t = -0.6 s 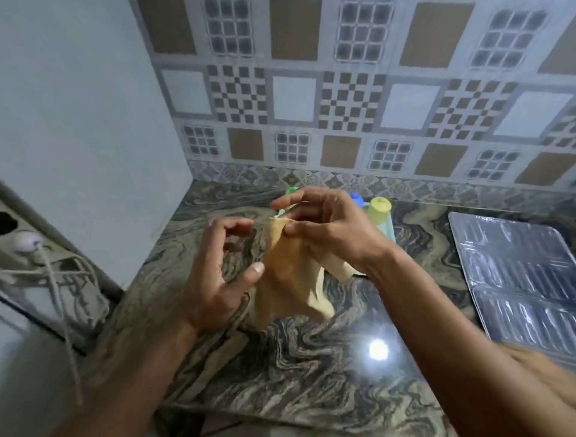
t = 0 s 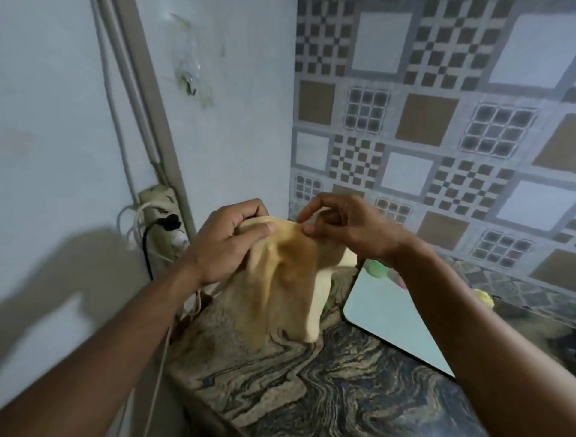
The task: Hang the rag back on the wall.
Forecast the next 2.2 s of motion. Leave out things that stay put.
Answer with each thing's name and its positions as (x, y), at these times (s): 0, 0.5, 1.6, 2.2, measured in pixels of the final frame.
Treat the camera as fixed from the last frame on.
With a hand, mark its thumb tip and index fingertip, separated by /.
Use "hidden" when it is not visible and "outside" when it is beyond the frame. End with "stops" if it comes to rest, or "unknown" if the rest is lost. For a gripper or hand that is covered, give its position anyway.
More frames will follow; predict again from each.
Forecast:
yellow cloth rag: (281, 279) (214, 188) (207, 144) (210, 144)
left hand: (275, 222)/(262, 238) (187, 130)/(183, 125) (191, 97)/(181, 100) (196, 128)/(186, 118)
right hand: (305, 227)/(302, 222) (238, 151)/(234, 135) (199, 97)/(203, 105) (241, 126)/(240, 127)

